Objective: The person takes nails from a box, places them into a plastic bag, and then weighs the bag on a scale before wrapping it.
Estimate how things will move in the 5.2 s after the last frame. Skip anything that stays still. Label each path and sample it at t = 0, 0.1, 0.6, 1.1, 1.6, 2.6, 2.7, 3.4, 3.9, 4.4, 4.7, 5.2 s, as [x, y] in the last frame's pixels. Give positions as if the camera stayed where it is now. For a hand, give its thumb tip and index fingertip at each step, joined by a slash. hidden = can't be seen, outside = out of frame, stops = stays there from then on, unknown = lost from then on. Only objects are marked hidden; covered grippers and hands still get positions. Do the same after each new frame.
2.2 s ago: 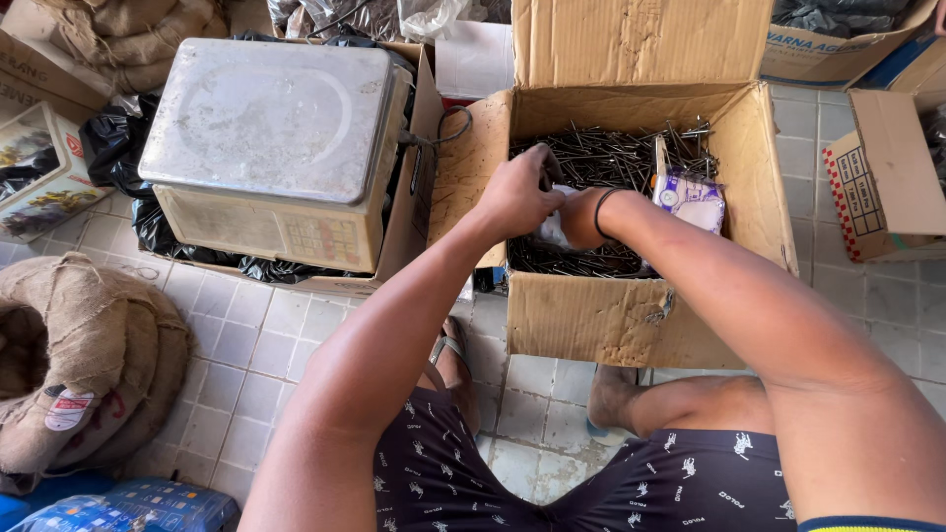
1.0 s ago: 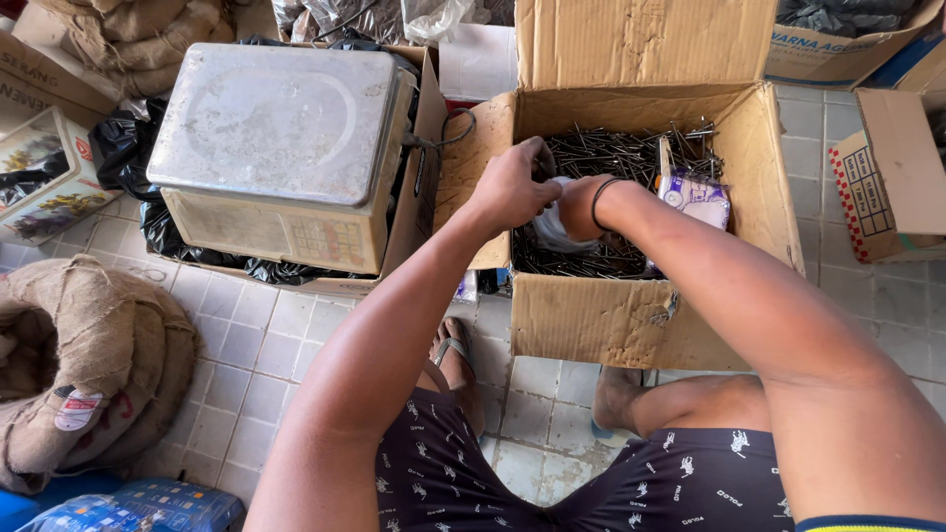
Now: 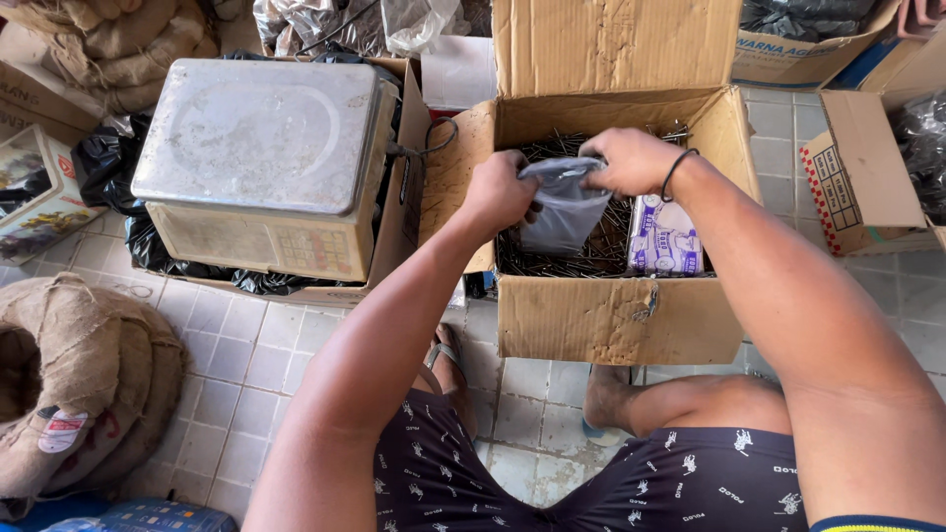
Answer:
clear plastic bag: [562, 204] [561, 202] [566, 155] [340, 41] [207, 73] [166, 85] [165, 84] [146, 51] stops
left hand: [534, 181]/[536, 185] [533, 169]/[530, 176] [525, 106]/[510, 113] outside outside outside outside [292, 39]/[291, 43] [525, 165]/[514, 164] [530, 179]/[522, 178] [525, 162]/[518, 162] [521, 129]/[529, 148]
right hand: [583, 187]/[584, 183] [583, 168]/[593, 158] [606, 81]/[615, 76] outside outside [141, 35]/outside [137, 33]/outside [446, 53]/[462, 43] [572, 208]/[577, 211] [570, 203]/[566, 220] [563, 192]/[570, 204] [537, 152]/[544, 152]

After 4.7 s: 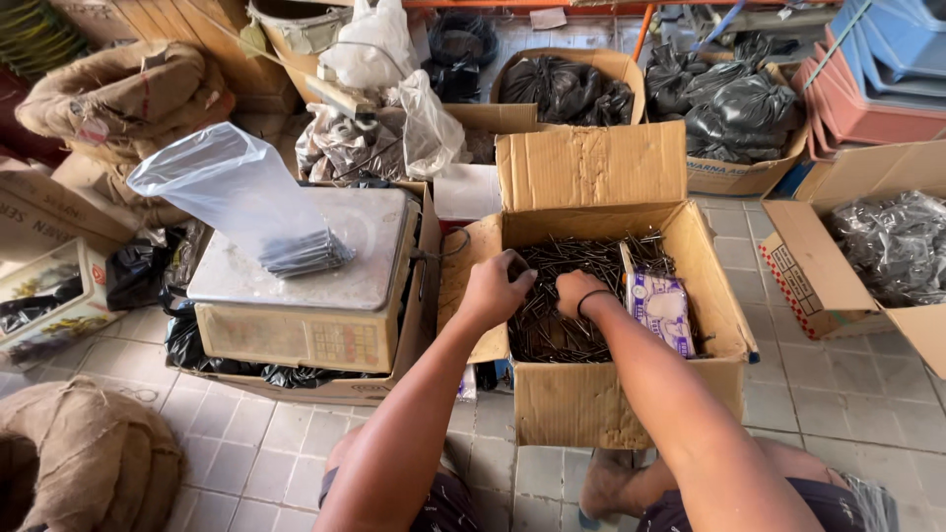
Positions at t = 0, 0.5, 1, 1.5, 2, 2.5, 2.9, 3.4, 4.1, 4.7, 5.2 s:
clear plastic bag: [244, 199] [244, 199] [244, 199] [244, 199] [244, 199] [244, 199] [244, 199] [244, 199] [262, 216] [265, 215] [251, 216]
bunch of dark nails: hidden [533, 258] [523, 240] [509, 229] [488, 240] [483, 240] [455, 218] [194, 108] [255, 144] [257, 163] hidden
left hand: [533, 272]/[526, 272] [525, 245]/[532, 259] [528, 246]/[540, 243] [512, 237]/[521, 230] [494, 230]/[500, 227] [494, 231]/[496, 226] [465, 222]/[468, 210] [189, 135]/[205, 105] [243, 160]/[268, 143] [210, 160]/[254, 160] [196, 162]/[248, 155]
right hand: [563, 294]/[569, 305] [539, 262]/[544, 262] [526, 250]/[533, 247] [510, 255]/[521, 226] [489, 272]/[470, 212] [482, 298]/[461, 212] [457, 286]/[436, 188] [314, 194]/[271, 150] [281, 154]/[263, 155] [298, 141]/[289, 143] [283, 142]/[276, 144]

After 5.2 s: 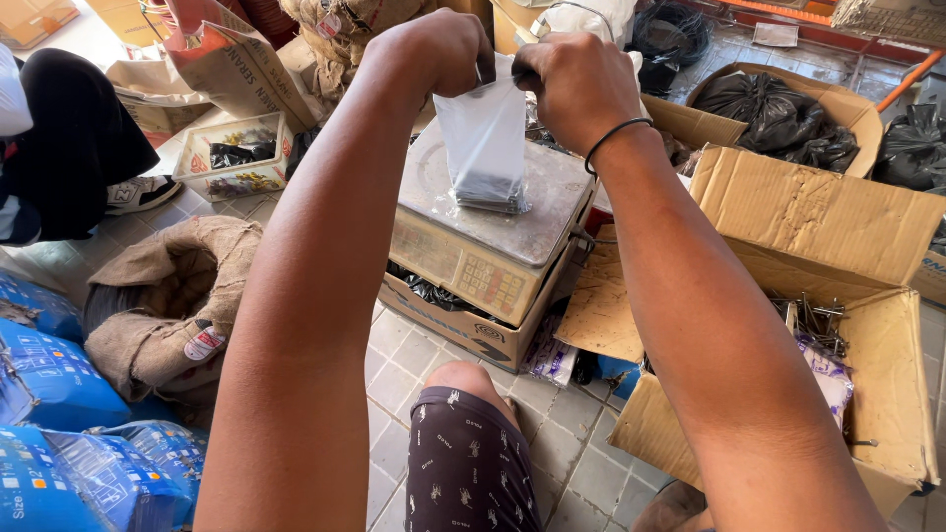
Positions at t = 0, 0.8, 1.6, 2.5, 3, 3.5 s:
clear plastic bag: [483, 140] [497, 126] stops
bunch of dark nails: hidden hidden hidden hidden [684, 247] [660, 247]
left hand: [454, 75]/[491, 83] [583, 45]/[579, 59] [701, 290]/[704, 287] [671, 286]/[676, 284] [686, 250]/[698, 252] [677, 246]/[677, 243]
right hand: [536, 81]/[527, 81] [612, 87]/[608, 63] [696, 333]/[692, 328] [707, 330]/[699, 344] [685, 240]/[689, 234] [671, 228]/[674, 217]

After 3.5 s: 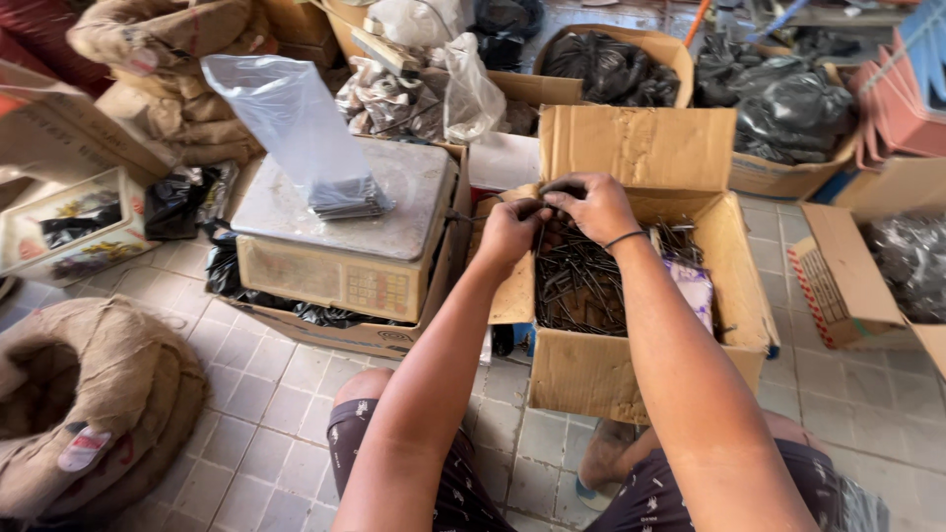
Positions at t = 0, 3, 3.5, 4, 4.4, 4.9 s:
clear plastic bag: [303, 133] [311, 153] [365, 126] [605, 188] [647, 258] [627, 273]
right hand: [544, 195]/[543, 185] [363, 115]/[344, 74] [443, 46]/[425, 57] unknown

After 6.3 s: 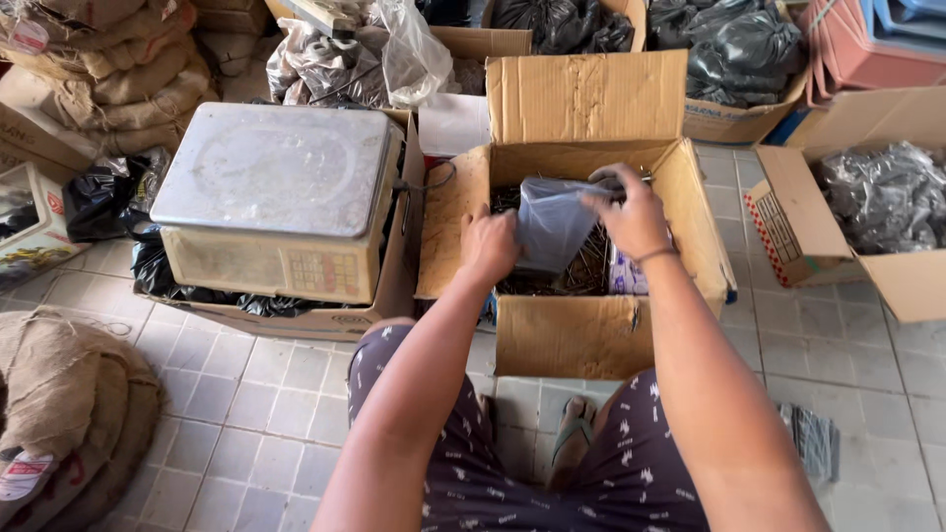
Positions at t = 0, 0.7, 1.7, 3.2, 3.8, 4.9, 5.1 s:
left hand: [525, 250]/[514, 224] [531, 239]/[523, 229] [538, 204]/[556, 204] [539, 227]/[535, 201] [568, 217]/[560, 182] [559, 203]/[563, 198] [558, 203]/[562, 199]
right hand: [587, 192]/[599, 171] [558, 233]/[573, 219] [619, 190]/[608, 178] [575, 215]/[592, 200] [578, 228]/[584, 216] [565, 239]/[566, 224] [560, 222]/[562, 223]

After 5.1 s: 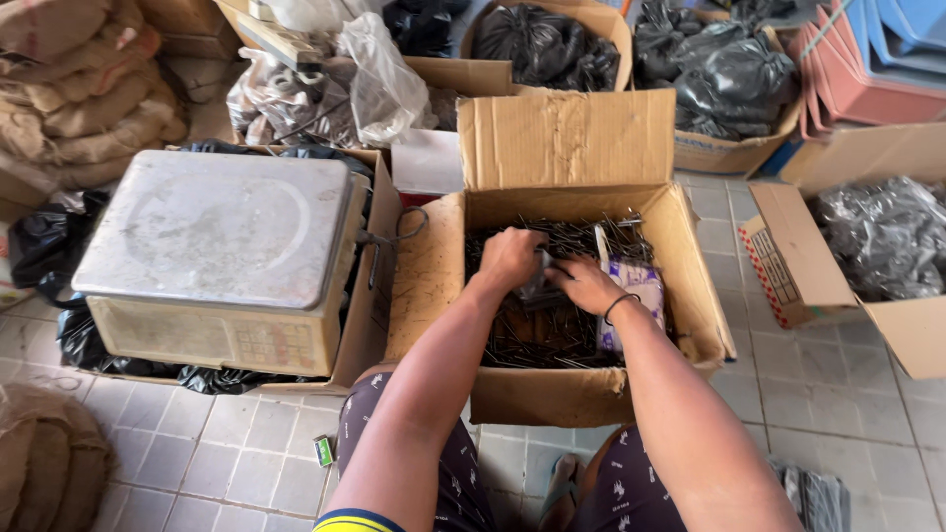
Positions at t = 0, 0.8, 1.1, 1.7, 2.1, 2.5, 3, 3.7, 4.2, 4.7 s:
clear plastic bag: [538, 278] [539, 270] [541, 275] [545, 270] [539, 269] [544, 269] [558, 272] [553, 278] stops
left hand: [538, 251]/[543, 246] [547, 277]/[537, 230] [530, 270]/[534, 243] [532, 265]/[534, 240] [531, 279]/[519, 258] [520, 268]/[525, 239] [539, 275]/[557, 267] [540, 287]/[546, 282] [548, 278]/[548, 268] [540, 272]/[547, 270]
right hand: [541, 272]/[544, 271] [550, 269]/[552, 253] [546, 271]/[549, 249] [546, 274]/[553, 239] [548, 266]/[550, 257] [545, 266]/[551, 253] [555, 258]/[554, 251] [549, 256]/[556, 250] [556, 263]/[558, 249] [567, 271]/[555, 261]

